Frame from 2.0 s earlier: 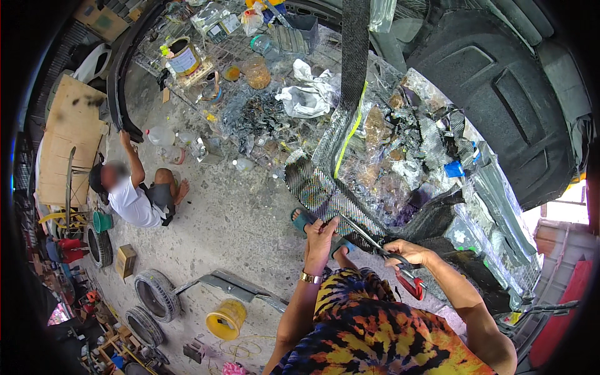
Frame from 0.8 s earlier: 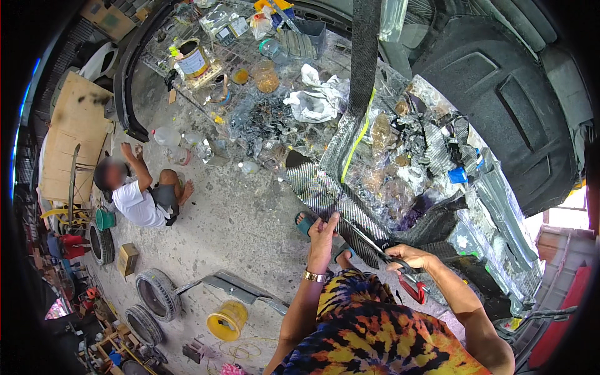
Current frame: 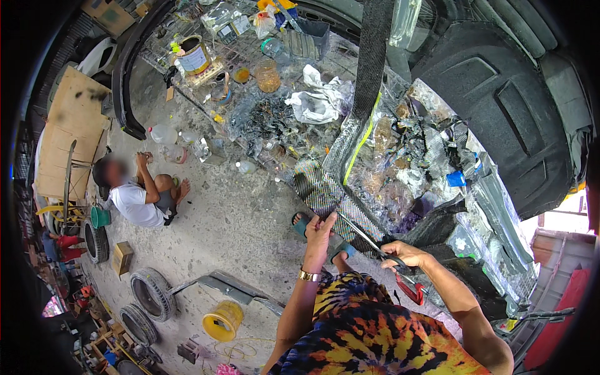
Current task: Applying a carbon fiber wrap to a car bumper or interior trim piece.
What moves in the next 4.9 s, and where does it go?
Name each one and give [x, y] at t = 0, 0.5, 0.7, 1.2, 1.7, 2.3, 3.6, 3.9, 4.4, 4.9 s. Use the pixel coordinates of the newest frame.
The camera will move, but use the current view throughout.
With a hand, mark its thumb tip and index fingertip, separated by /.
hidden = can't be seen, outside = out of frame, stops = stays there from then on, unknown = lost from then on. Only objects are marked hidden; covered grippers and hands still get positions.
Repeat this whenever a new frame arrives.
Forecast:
large black-handled scissors: [378, 250] [375, 248] [375, 249] [376, 250] [373, 246] [369, 245] [363, 238] [361, 237] [367, 241] [368, 244]
left hand: [334, 213]/[327, 222] [334, 216]/[331, 220] [333, 216]/[330, 220] [331, 207]/[328, 211] [331, 206]/[323, 218] [325, 204]/[323, 212] [332, 208]/[329, 215] [333, 208]/[331, 212] [332, 210]/[331, 209] [319, 200]/[319, 204]
right hand: [380, 267]/[389, 262] [376, 266]/[385, 261] [376, 265]/[388, 260] [378, 268]/[385, 264] [374, 264]/[380, 260] [371, 265]/[377, 262] [369, 256]/[376, 254] [369, 256]/[374, 256] [371, 259]/[379, 257] [371, 262]/[374, 259]

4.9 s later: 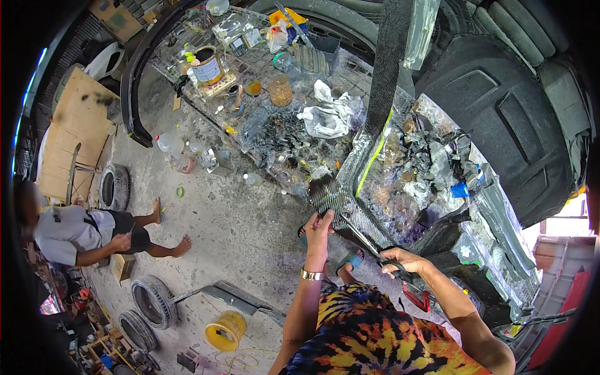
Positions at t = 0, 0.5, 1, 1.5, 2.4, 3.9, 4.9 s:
large black-handled scissors: [377, 254] [367, 246] [366, 245] [365, 245] [356, 233] [353, 232] [403, 265]
carbon fiber wrap sheet: [366, 227] [362, 223] [362, 223] [361, 222] [358, 218] [354, 214] [358, 221]
left hand: [331, 211]/[330, 215] [334, 209]/[331, 208] [334, 210]/[331, 210] [334, 208]/[330, 214] [328, 203]/[326, 206] [321, 202]/[316, 209] [309, 195]/[313, 193]
right hand: [381, 271]/[383, 269] [369, 263]/[375, 262] [370, 262]/[378, 262] [371, 264]/[380, 263] [359, 256]/[370, 256] [353, 250]/[365, 253] [398, 300]/[407, 289]

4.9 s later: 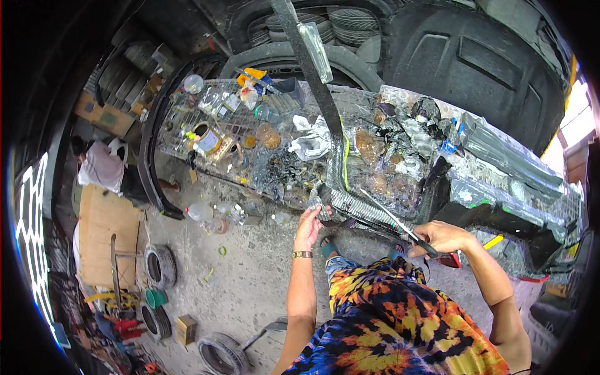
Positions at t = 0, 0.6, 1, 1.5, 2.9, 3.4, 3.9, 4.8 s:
large black-handled scissors: [405, 228] [342, 250] [339, 250] [340, 257] [317, 231] [317, 230] [322, 224] [323, 224]
left hand: [318, 206]/[321, 204] [323, 190]/[332, 195] [314, 190]/[325, 198] [335, 222]/[346, 205] [323, 199]/[322, 197] stops
right hand: [411, 259]/[421, 249] [333, 272]/[342, 277] [330, 268]/[332, 274] [328, 279]/[330, 280] [304, 243]/[307, 251] [304, 244]/[307, 254] [312, 238]/[311, 246] [316, 233]/[314, 243]

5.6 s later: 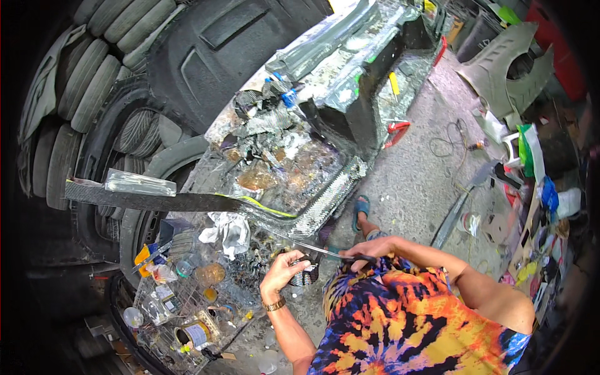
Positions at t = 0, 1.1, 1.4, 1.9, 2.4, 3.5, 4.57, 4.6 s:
large black-handled scissors: [336, 255] [393, 195] [411, 103] [372, 19] [385, 56] [408, 52] [393, 178] [395, 181]
carbon fiber offcut with yellow tape: [303, 273] [397, 213] [412, 126] [369, 41] [360, 84] [350, 88] [350, 82] [350, 82]
left hand: [310, 264]/[308, 263] [392, 190]/[379, 181] [391, 108]/[384, 97] [354, 49]/[358, 38] [364, 102]/[361, 83] [375, 98]/[352, 83] [354, 221]/[331, 213] [354, 222]/[332, 213]
right hand: [350, 269]/[352, 266] [424, 213]/[404, 209] [440, 127]/[432, 114] [394, 33]/[387, 21] [396, 68]/[393, 56] [406, 62]/[400, 53] [409, 193]/[401, 181] [405, 197]/[399, 183]

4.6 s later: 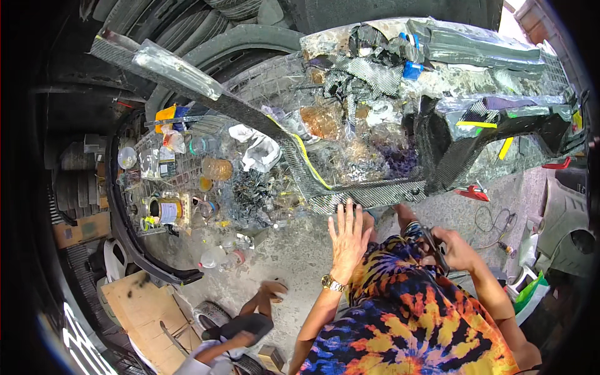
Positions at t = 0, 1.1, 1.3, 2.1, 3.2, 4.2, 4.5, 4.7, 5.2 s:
large black-handled scissors: [431, 239] [379, 236] [382, 235] [396, 234] [391, 232] [395, 232] [401, 230] [406, 227] [415, 223]
carbon fiber wrap sheet: [367, 197] [367, 197] [367, 197] [386, 182] [392, 182] [401, 181] [406, 180] [410, 179] [417, 179]
left hand: [369, 229]/[358, 206] [322, 210]/[302, 202] [320, 213]/[310, 208] [351, 215]/[347, 211] [350, 215]/[352, 206] [355, 205]/[354, 207] [361, 205]/[357, 207] [365, 206]/[362, 208] [370, 205]/[367, 206]
right hand: [424, 262]/[432, 243] [394, 255]/[392, 262] [397, 259]/[395, 264] [406, 258]/[402, 258] [407, 253]/[404, 258] [413, 252]/[405, 256] [418, 248]/[410, 253] [425, 245]/[418, 253] [430, 241]/[426, 244]

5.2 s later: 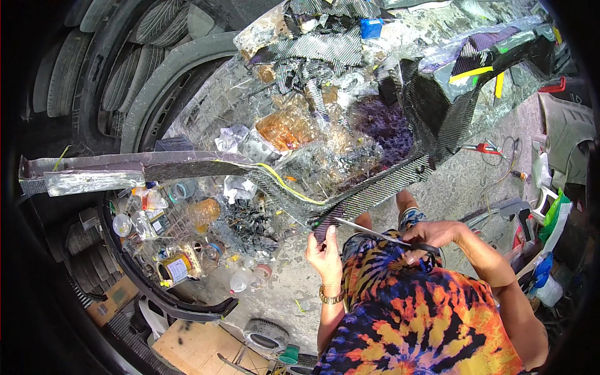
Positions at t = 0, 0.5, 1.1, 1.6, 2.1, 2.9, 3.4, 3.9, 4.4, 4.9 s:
large black-handled scissors: [390, 239] [398, 225] [408, 215] [415, 208] [430, 227] [441, 231] [471, 214] [462, 169] [437, 149] [436, 148]
carbon fiber wrap sheet: [373, 193] [379, 191] [386, 190] [395, 187] [405, 184] [423, 178] [421, 177] [423, 174] [425, 172] [429, 172]
left hand: [331, 228]/[328, 230] [337, 222]/[334, 225] [344, 220]/[343, 227] [352, 217]/[353, 224] [361, 217]/[362, 225] [399, 224]/[393, 217] [389, 214]/[379, 224] [401, 202]/[400, 205] stops
right hand: [408, 263]/[409, 259] [423, 250]/[426, 233] [435, 236]/[435, 223] [444, 227]/[450, 208] [458, 250]/[451, 248] [470, 251]/[463, 252] [496, 240]/[492, 232] [504, 183]/[503, 145] [485, 146]/[460, 109] [483, 140]/[457, 106]

